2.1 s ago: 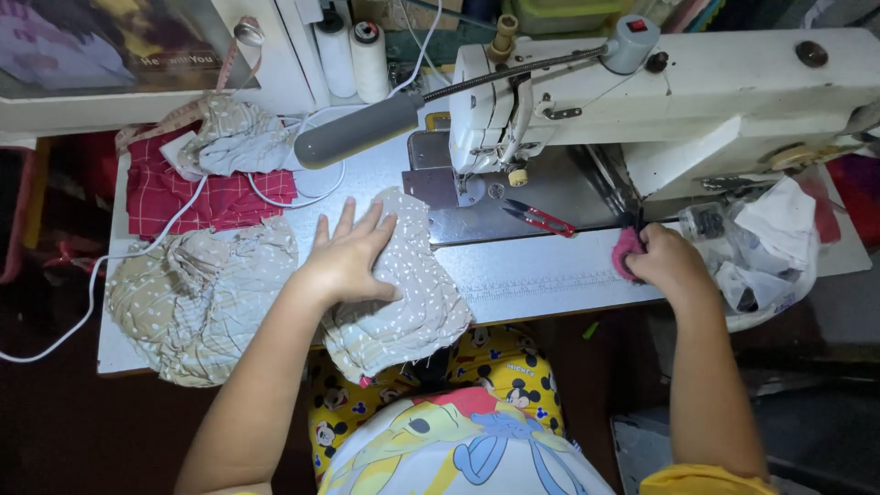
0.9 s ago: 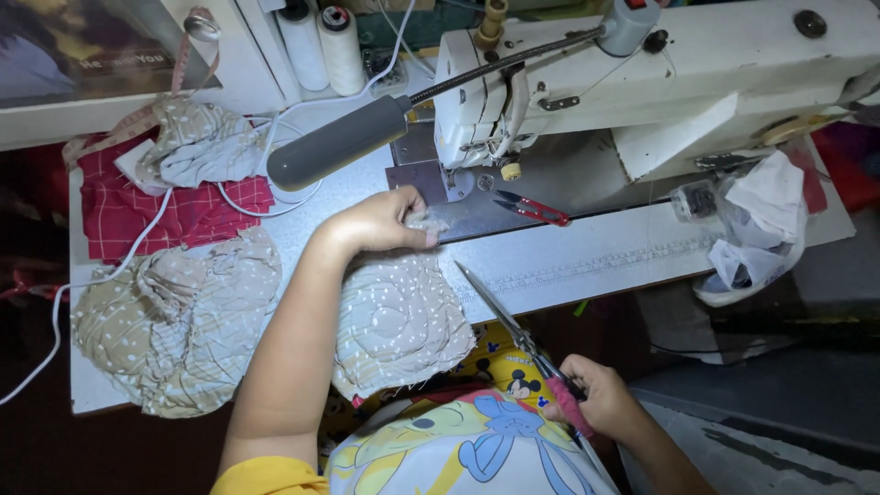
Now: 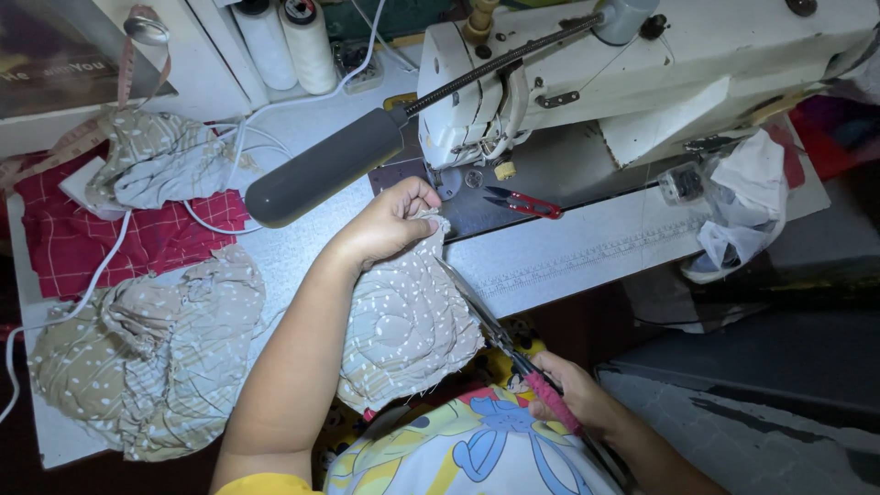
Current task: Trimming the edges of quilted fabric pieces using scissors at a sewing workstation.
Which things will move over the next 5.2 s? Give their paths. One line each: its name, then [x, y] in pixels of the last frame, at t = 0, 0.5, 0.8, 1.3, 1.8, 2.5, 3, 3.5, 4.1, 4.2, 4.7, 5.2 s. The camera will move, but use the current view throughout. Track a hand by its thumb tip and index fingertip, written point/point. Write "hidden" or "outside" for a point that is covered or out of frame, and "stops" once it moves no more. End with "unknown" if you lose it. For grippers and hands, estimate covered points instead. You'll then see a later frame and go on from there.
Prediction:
large scissors with pink-wrapped handle: [505, 342] [494, 337] [506, 343] [501, 341] [501, 340] [503, 330] [503, 301] [500, 290] [503, 335] [502, 336] [487, 339] [478, 341]
round beige dotted quilted fabric piece: [401, 320] [403, 326] [409, 332] [410, 334] [411, 334] [409, 330] [405, 319] [398, 325] [363, 336] [362, 339] [361, 347] [359, 352]
left hand: [437, 226]/[437, 210] [439, 226]/[438, 207] [450, 237]/[451, 216] [452, 236]/[451, 213] [452, 236]/[451, 213] [449, 225]/[439, 201] [417, 211]/[422, 178] [387, 177]/[386, 166] [415, 364]/[396, 300] [410, 364]/[395, 302] [419, 363]/[407, 322] [416, 357]/[405, 329]
right hand: [527, 410]/[527, 384] [508, 398]/[522, 380] [526, 409]/[523, 359] [514, 407]/[526, 392] [511, 403]/[526, 393] [513, 391]/[527, 382] [518, 362]/[551, 353] [521, 340]/[554, 330] [533, 382]/[544, 382] [535, 384]/[542, 385] [512, 388]/[536, 383] [499, 395]/[533, 386]

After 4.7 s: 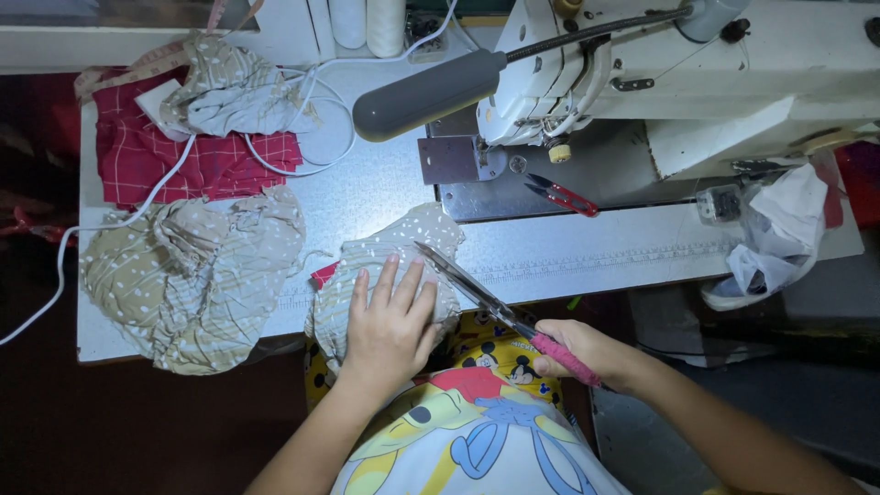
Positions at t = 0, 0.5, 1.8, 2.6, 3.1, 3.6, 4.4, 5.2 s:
large scissors with pink-wrapped handle: [506, 315] [497, 314] [501, 305] [491, 302] [511, 309] [528, 319] [521, 310] [516, 299]
round beige dotted quilted fabric piece: [385, 300] [384, 302] [373, 315] [370, 319] [363, 318] [373, 299] [389, 295] [397, 294]
left hand: [437, 325]/[433, 283] [438, 316]/[431, 289] [422, 333]/[419, 306] [421, 342]/[421, 313] [413, 341]/[426, 321] [404, 294]/[394, 285] [404, 219]/[417, 201] [436, 226]/[452, 206]
right hand: [524, 363]/[546, 364] [510, 367]/[544, 366] [531, 352]/[553, 349] [508, 351]/[536, 340] [527, 362]/[563, 354] [540, 373]/[582, 372] [544, 362]/[547, 362] [544, 353]/[545, 350]

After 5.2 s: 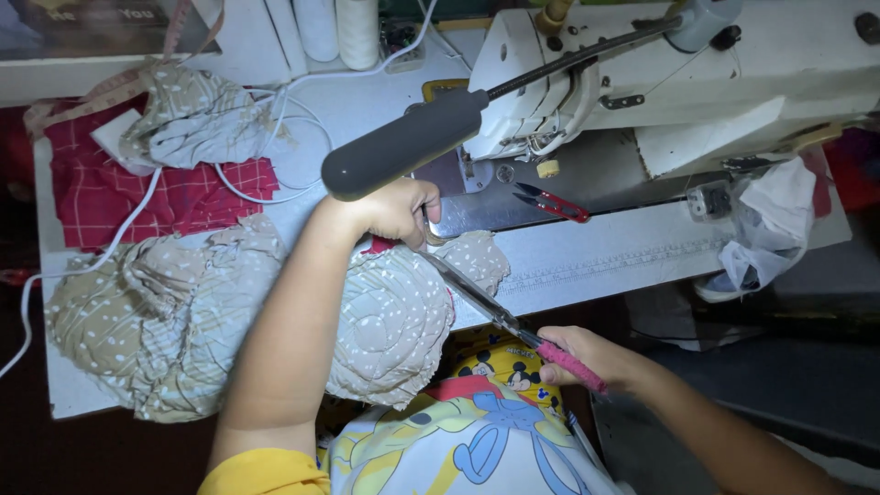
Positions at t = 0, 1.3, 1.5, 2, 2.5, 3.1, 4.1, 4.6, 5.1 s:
large scissors with pink-wrapped handle: [505, 319] [501, 309] [502, 308] [499, 294] [490, 283] [506, 291] [509, 354] [545, 366] [578, 360]
small beige dotted fabric offcut: [476, 261] [476, 261] [476, 261] [476, 261] [476, 261] [474, 252] [300, 252] [383, 256] [426, 231]
left hand: [417, 252]/[433, 228] [428, 243]/[439, 211] [429, 242]/[439, 212] [427, 240]/[439, 209] [429, 241]/[439, 212] [429, 232]/[439, 204] [282, 230]/[285, 228] [359, 246]/[356, 243] [413, 228]/[405, 228]
right hand: [536, 376]/[537, 369] [516, 365]/[548, 363] [517, 367]/[552, 364] [532, 344]/[542, 336] [527, 329]/[541, 317] [528, 347]/[557, 331] [532, 419]/[572, 393] [548, 425]/[600, 395] [578, 422]/[620, 417]

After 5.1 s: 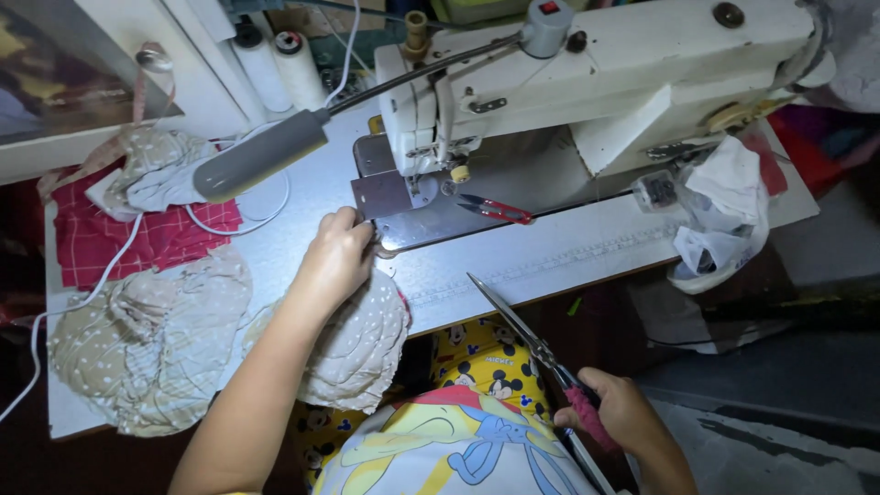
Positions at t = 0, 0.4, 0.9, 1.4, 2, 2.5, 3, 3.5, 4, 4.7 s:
large scissors with pink-wrapped handle: [545, 356] [550, 347] [541, 346] [582, 350] [578, 342] [581, 341] [588, 345] [521, 332] [513, 353] [523, 324]
round beige dotted quilted fabric piece: [340, 338] [340, 338] [340, 338] [340, 338] [340, 338] [340, 338] [340, 338] [338, 318] [350, 329] [352, 320]
small beige dotted fabric offcut: [371, 242] [404, 270] [493, 199] [574, 133] [555, 165] [571, 158] [562, 163] stops
left hand: [372, 245]/[365, 245] [369, 270]/[404, 259] [435, 250]/[449, 242] [569, 137]/[583, 127] [544, 176]/[560, 171] [560, 170]/[578, 160] [516, 214]/[528, 190] [393, 337]/[364, 288] [387, 277]/[388, 250] [408, 244]/[420, 238]
right hand: [549, 417]/[589, 408] [553, 407]/[578, 403] [544, 413]/[590, 400] [575, 407]/[618, 403] [571, 400]/[615, 395] [573, 398]/[620, 396] [582, 404]/[617, 399] [530, 401]/[543, 382] [534, 419]/[539, 392] [550, 386]/[566, 370]

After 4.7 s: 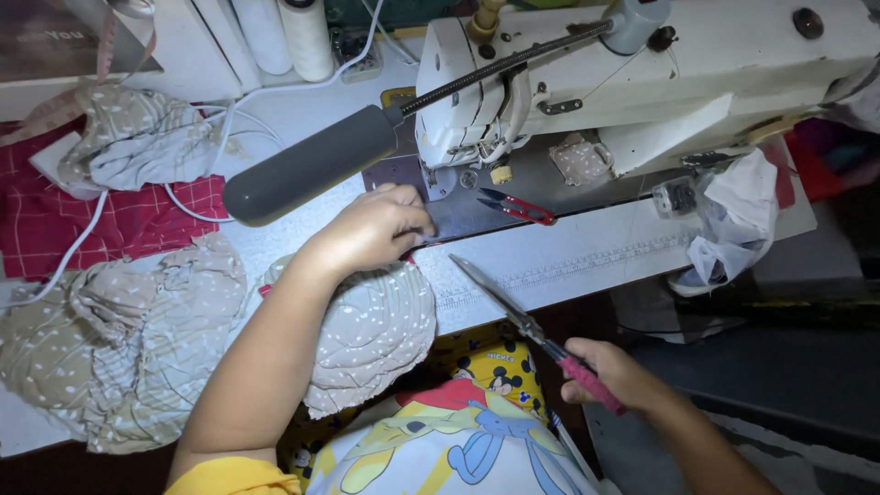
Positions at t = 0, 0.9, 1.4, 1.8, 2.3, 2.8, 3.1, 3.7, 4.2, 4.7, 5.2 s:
large scissors with pink-wrapped handle: [531, 329] [541, 227] [571, 238] [608, 301] [624, 386] [558, 352] [530, 371] [513, 369] [480, 359] [492, 378] [501, 374]
round beige dotted quilted fabric piece: [360, 330] [353, 337] [353, 337] [370, 335] [370, 335] [370, 335] [366, 330] [336, 335] [340, 340] [338, 343] [358, 354]
left hand: [418, 242]/[432, 235] [385, 278]/[406, 228] [421, 259]/[435, 243] [408, 238]/[423, 243] [584, 159]/[599, 158] [418, 255]/[404, 251] [411, 319]/[405, 278] [408, 349]/[395, 295] [418, 354]/[410, 306] [425, 365]/[410, 312] [374, 294]/[390, 288]
right hand: [558, 396]/[571, 377] [576, 272]/[604, 232] [624, 296]/[635, 258] [656, 373]/[684, 348] [644, 450]/[633, 409] [574, 420]/[602, 403] [547, 431]/[549, 376] [547, 428]/[550, 414] [508, 421]/[514, 410] [536, 428]/[534, 420] [546, 431]/[532, 418]

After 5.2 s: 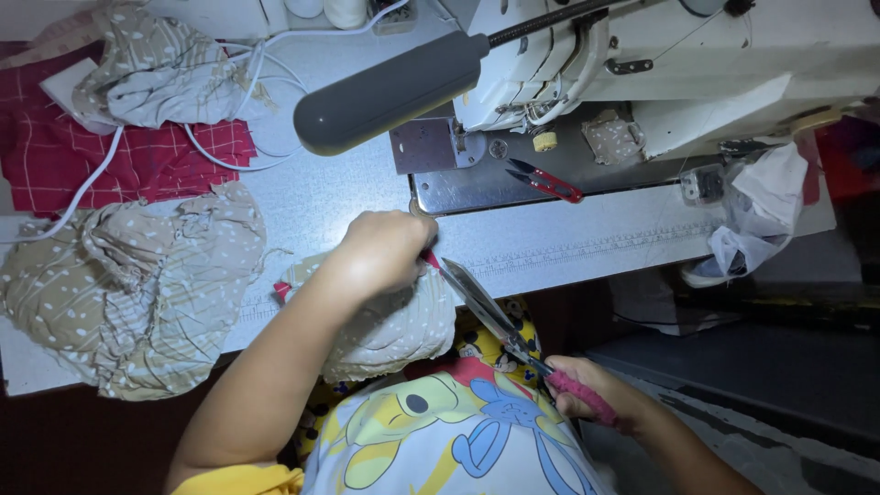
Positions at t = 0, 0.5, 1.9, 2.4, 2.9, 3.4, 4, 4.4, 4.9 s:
large scissors with pink-wrapped handle: [517, 346] [520, 326] [523, 303] [517, 312] [516, 315] [516, 317] [521, 306] [520, 301] [523, 297]
round beige dotted quilted fabric piece: [380, 316] [394, 302] stops
left hand: [396, 258]/[411, 253] [431, 240]/[447, 221] [449, 251]/[456, 239] [450, 251]/[461, 238] [452, 255]/[459, 237] [448, 256]/[461, 237] [427, 240]/[467, 239] stops
right hand: [562, 403]/[543, 392] [559, 390]/[534, 369] [531, 372]/[554, 350] [537, 388]/[532, 363] [530, 392]/[537, 370] [523, 383]/[535, 376] [541, 374]/[556, 358] [542, 362]/[567, 350] [544, 355]/[572, 345]

